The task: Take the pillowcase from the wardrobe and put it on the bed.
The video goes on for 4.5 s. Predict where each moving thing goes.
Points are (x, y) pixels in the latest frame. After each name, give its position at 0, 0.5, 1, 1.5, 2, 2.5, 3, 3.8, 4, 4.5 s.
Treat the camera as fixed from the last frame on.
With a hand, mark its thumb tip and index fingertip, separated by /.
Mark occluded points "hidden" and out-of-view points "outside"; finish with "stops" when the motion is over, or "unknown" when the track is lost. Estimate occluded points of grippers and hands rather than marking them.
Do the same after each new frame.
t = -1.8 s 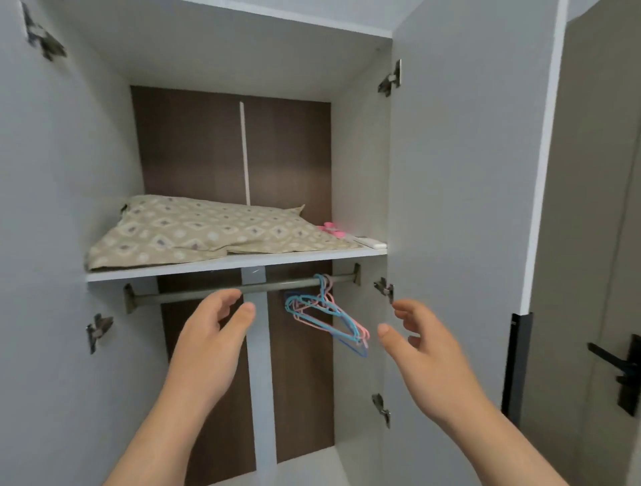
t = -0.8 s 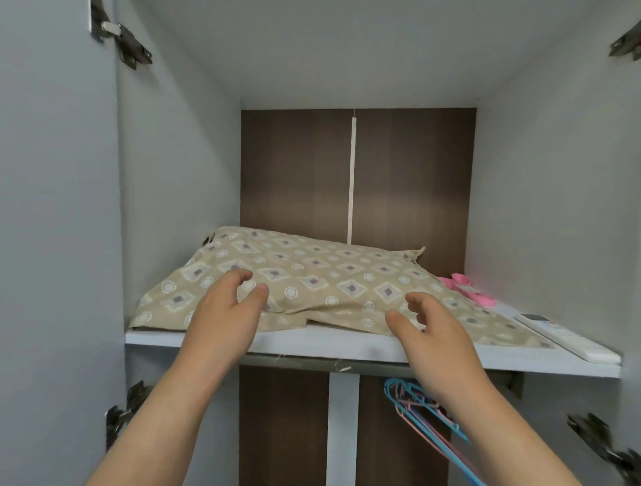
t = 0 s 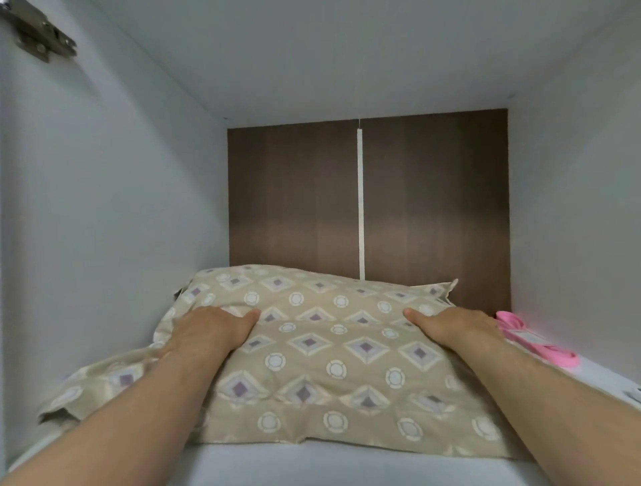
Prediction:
beige diamond-patterned pillow: (325, 356) (323, 356) (336, 344) outside hidden hidden hidden hidden hidden hidden
left hand: (260, 306)/(222, 324) (247, 312)/(219, 313) (229, 272)/(203, 284) (170, 345)/(110, 396) unknown
right hand: (400, 305)/(443, 324) (406, 313)/(438, 326) (454, 267)/(494, 278) outside unknown

